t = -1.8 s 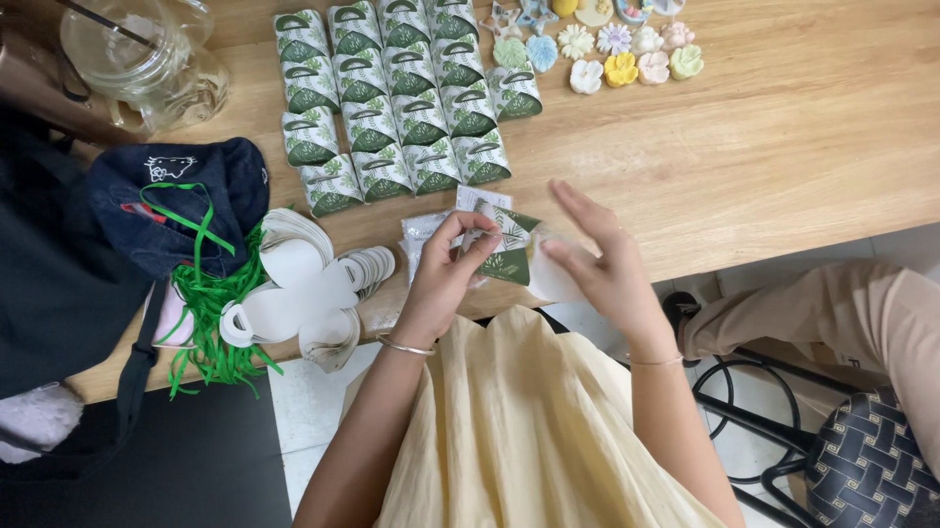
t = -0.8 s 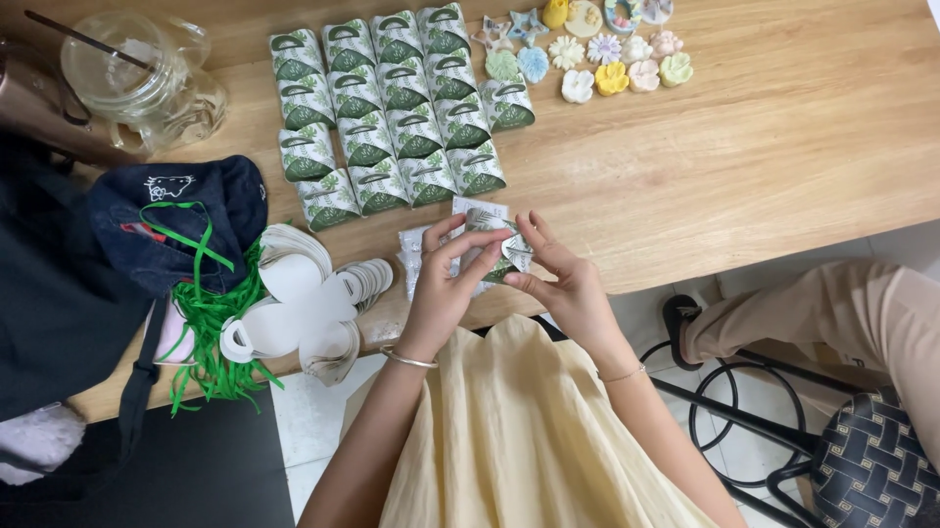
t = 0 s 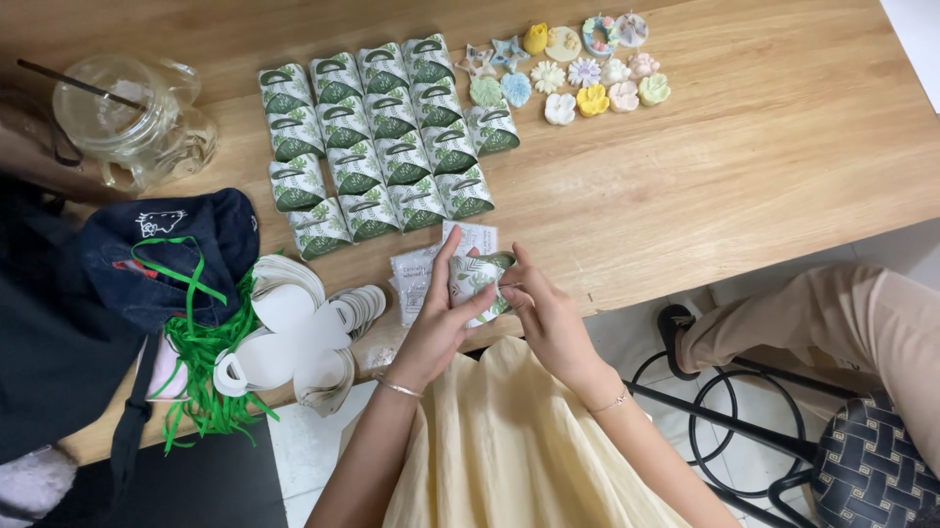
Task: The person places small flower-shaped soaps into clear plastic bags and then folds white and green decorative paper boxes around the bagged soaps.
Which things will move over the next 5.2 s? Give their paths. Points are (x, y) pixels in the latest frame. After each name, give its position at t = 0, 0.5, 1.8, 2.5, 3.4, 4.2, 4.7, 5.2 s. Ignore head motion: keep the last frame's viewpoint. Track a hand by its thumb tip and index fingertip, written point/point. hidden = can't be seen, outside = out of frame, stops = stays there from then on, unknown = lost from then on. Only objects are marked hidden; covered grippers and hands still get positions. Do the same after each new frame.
green and white paper box: (480, 285) (488, 305) (570, 256) (571, 253) (536, 164) (518, 169) stops
clear printed plastic bag: (472, 242) (472, 242) (472, 242) (472, 242) (472, 242) (474, 255) (464, 275) (487, 260)
left hand: (487, 290)/(457, 233) (498, 316)/(446, 266) (503, 175)/(501, 171) (610, 142)/(608, 136) (391, 318)/(396, 309) (394, 335)/(388, 323) (445, 312)/(410, 263) (473, 249)/(473, 238)
right hand: (507, 295)/(504, 280) (517, 300)/(518, 296) (574, 268)/(576, 259) (572, 265)/(572, 256) (548, 164)/(543, 155) (472, 271)/(488, 223) (503, 256)/(499, 250) (515, 273)/(508, 240)

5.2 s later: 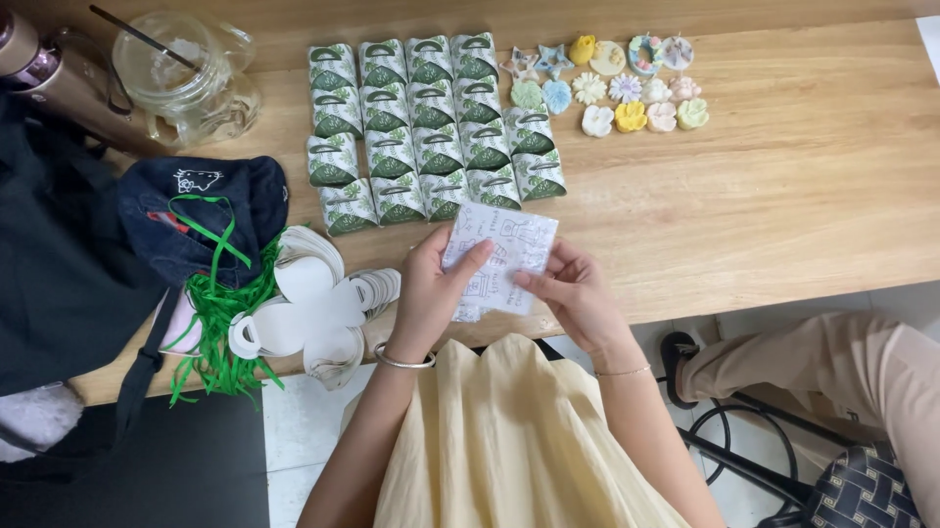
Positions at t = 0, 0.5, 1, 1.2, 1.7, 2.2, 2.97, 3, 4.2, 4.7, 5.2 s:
clear printed plastic bag: (499, 258) (497, 256) (501, 264) (498, 260) (504, 259) (500, 287) hidden hidden (497, 293) (474, 273) (491, 264)
left hand: (488, 246)/(488, 236) (497, 256)/(501, 245) (504, 258)/(511, 243) (481, 254)/(489, 242) (486, 257)/(443, 202) (503, 268)/(495, 274) (543, 300)/(549, 286) (545, 303)/(551, 289) (515, 327)/(518, 256) (501, 292)/(486, 216) (516, 287)/(498, 211)
right hand: (526, 275)/(522, 242) (528, 271)/(539, 240) (542, 256)/(531, 241) (575, 249)/(555, 243) (544, 269)/(540, 263) (526, 292)/(534, 275) (501, 337)/(503, 308) (502, 336)/(502, 306) (572, 248)/(558, 228) (573, 139)/(592, 92) (573, 142)/(605, 114)

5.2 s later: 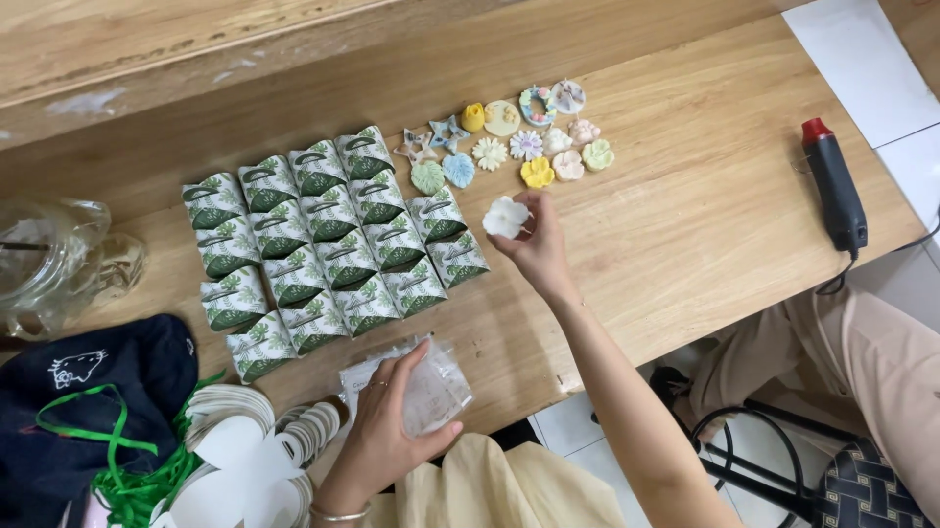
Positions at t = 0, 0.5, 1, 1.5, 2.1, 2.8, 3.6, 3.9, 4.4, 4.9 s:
clear printed plastic bag: (432, 389) (428, 423) (430, 432) (425, 446) (428, 428) (452, 424) (438, 397) (433, 411) (453, 420) (459, 411)
white flower soap: (505, 219) (506, 306) (519, 309) (493, 340) (465, 396) (443, 418) (433, 396) (412, 425) (451, 449) (454, 432)
left hand: (457, 428)/(422, 343) (462, 466)/(424, 374) (465, 480)/(423, 381) (458, 482)/(402, 383) (445, 471)/(396, 363) (452, 481)/(421, 375) (425, 412)/(432, 382) (437, 416)/(438, 391) (420, 423)/(436, 391) (422, 405)/(429, 428)
right hand: (491, 235)/(516, 201) (494, 341)/(516, 270) (560, 323)/(498, 292) (514, 344)/(492, 334) (462, 428)/(473, 367) (475, 417)/(454, 388) (501, 380)/(461, 375) (534, 393)/(436, 397) (507, 390)/(505, 376) (491, 413)/(492, 366)

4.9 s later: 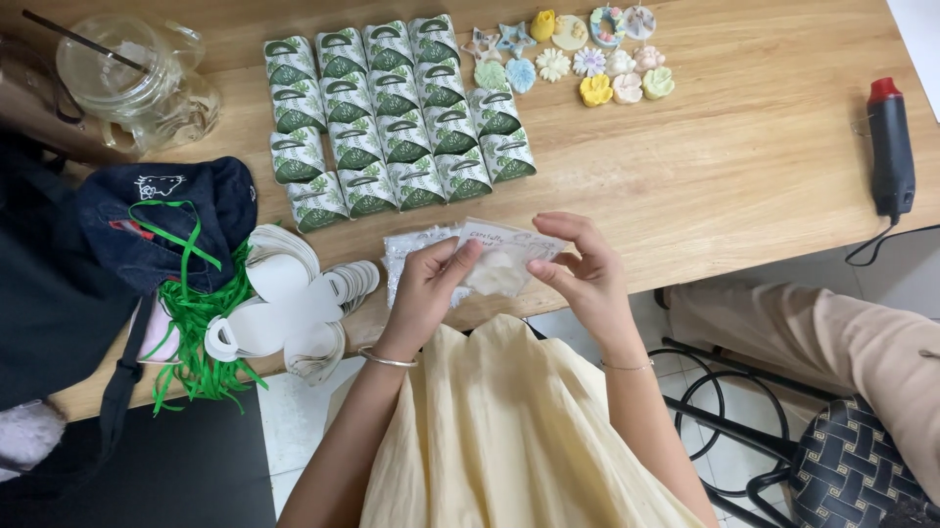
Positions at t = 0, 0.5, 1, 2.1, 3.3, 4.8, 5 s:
clear printed plastic bag: (504, 258) (503, 264) (499, 259) (514, 259) (475, 280) (497, 268) (501, 261)
white flower soap: (498, 273) (502, 279) (505, 276) hidden (473, 281) (495, 261) (500, 253)
green and white paper box: (289, 317) (289, 317) (289, 317) (289, 317) (289, 317) (251, 285) (203, 219)
left hand: (473, 245)/(473, 274) (512, 307)/(493, 214) (504, 281)/(502, 240) (518, 274)/(496, 233) (447, 315)/(460, 294) (175, 315)/(160, 318) (147, 298)/(127, 311)
right hand: (533, 264)/(541, 222) (536, 247)/(525, 249) (549, 241)/(537, 250) (542, 256)/(542, 241) (501, 271)/(490, 265) (523, 264)/(510, 253) (526, 265)/(511, 230)

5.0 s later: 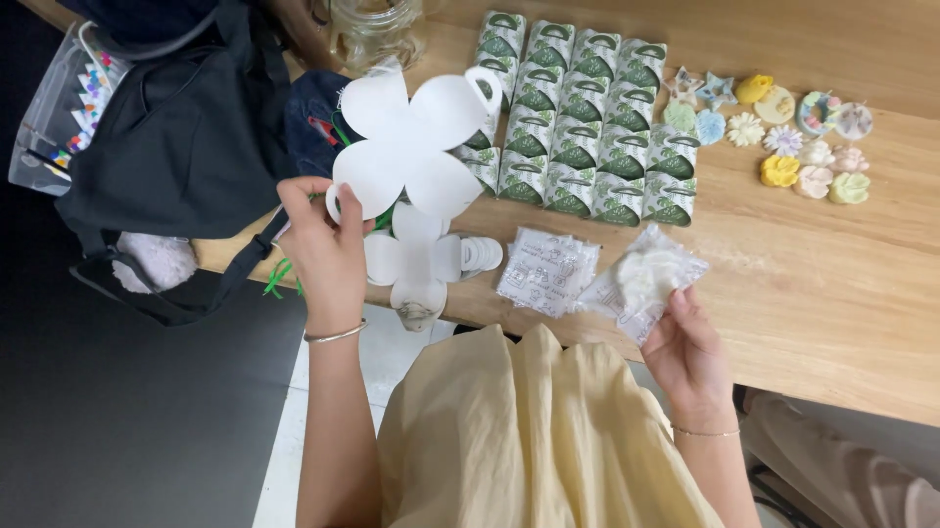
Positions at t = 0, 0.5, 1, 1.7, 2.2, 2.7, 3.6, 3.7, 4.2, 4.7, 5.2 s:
clear printed plastic bag: (645, 282) (611, 236) (610, 248) (589, 231) (597, 237) hidden hidden hidden hidden hidden hidden
white flower soap: (648, 274) (607, 233) (608, 249) (591, 234) (596, 241) hidden hidden hidden hidden hidden hidden
green and white paper box: (411, 142) (574, 228) (596, 256) (581, 235) (593, 250) (595, 263) (604, 270) (605, 269) (604, 277) (602, 261) (633, 274)
left hand: (354, 188)/(335, 192) (551, 286)/(548, 253) (596, 287)/(593, 262) (568, 238)/(568, 230) (576, 250)/(578, 240) (579, 259)/(573, 222) (581, 237)/(586, 214) (580, 238)/(587, 208) (615, 274)/(599, 224) (600, 258)/(586, 206) (613, 255)/(620, 220)
right hand: (673, 294)/(665, 257) (638, 245)/(643, 222) (629, 249)/(633, 233) (624, 293)/(666, 228) (619, 278)/(630, 265) (625, 264)/(630, 249) (623, 268)/(631, 259) (621, 268)/(629, 257) (619, 278)/(619, 248) (736, 268)/(737, 249) (657, 314)/(672, 259)

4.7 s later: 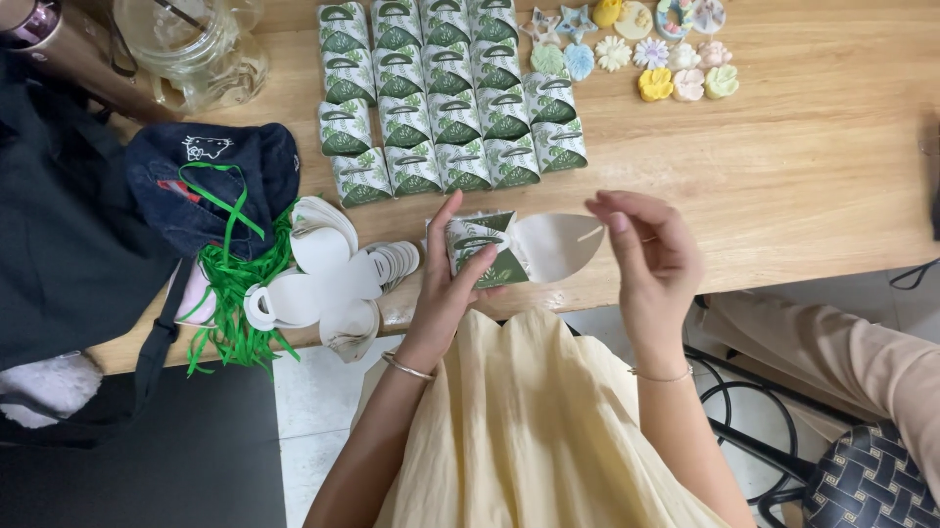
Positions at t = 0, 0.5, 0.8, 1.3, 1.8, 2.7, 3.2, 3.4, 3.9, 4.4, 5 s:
green and white paper box: (489, 249) (522, 254) (526, 253) (518, 256) (528, 245) (616, 83) (578, 94) (596, 89) (608, 93) stops
clear printed plastic bag: hidden (460, 251) (460, 251) (460, 251) (460, 251) (460, 251) (460, 251) (460, 251) (460, 251) (476, 249) (528, 221)
left hand: (484, 248)/(459, 194) (492, 244)/(494, 201) (519, 253)/(506, 206) (508, 249)/(500, 207) (523, 253)/(502, 202) (491, 253)/(474, 223) (490, 264)/(487, 239) (475, 262)/(473, 237) (476, 287)/(468, 281) (455, 298)/(452, 290) (518, 231)/(489, 183)
right hand: (614, 220)/(610, 201) (559, 284)/(558, 224) (546, 287)/(543, 231) (530, 272)/(531, 256) (528, 271)/(533, 256) (629, 100)/(624, 75) (578, 98)/(586, 77) (583, 109)/(606, 70) (475, 307)/(469, 254) (479, 274)/(472, 261) (555, 239)/(568, 188)

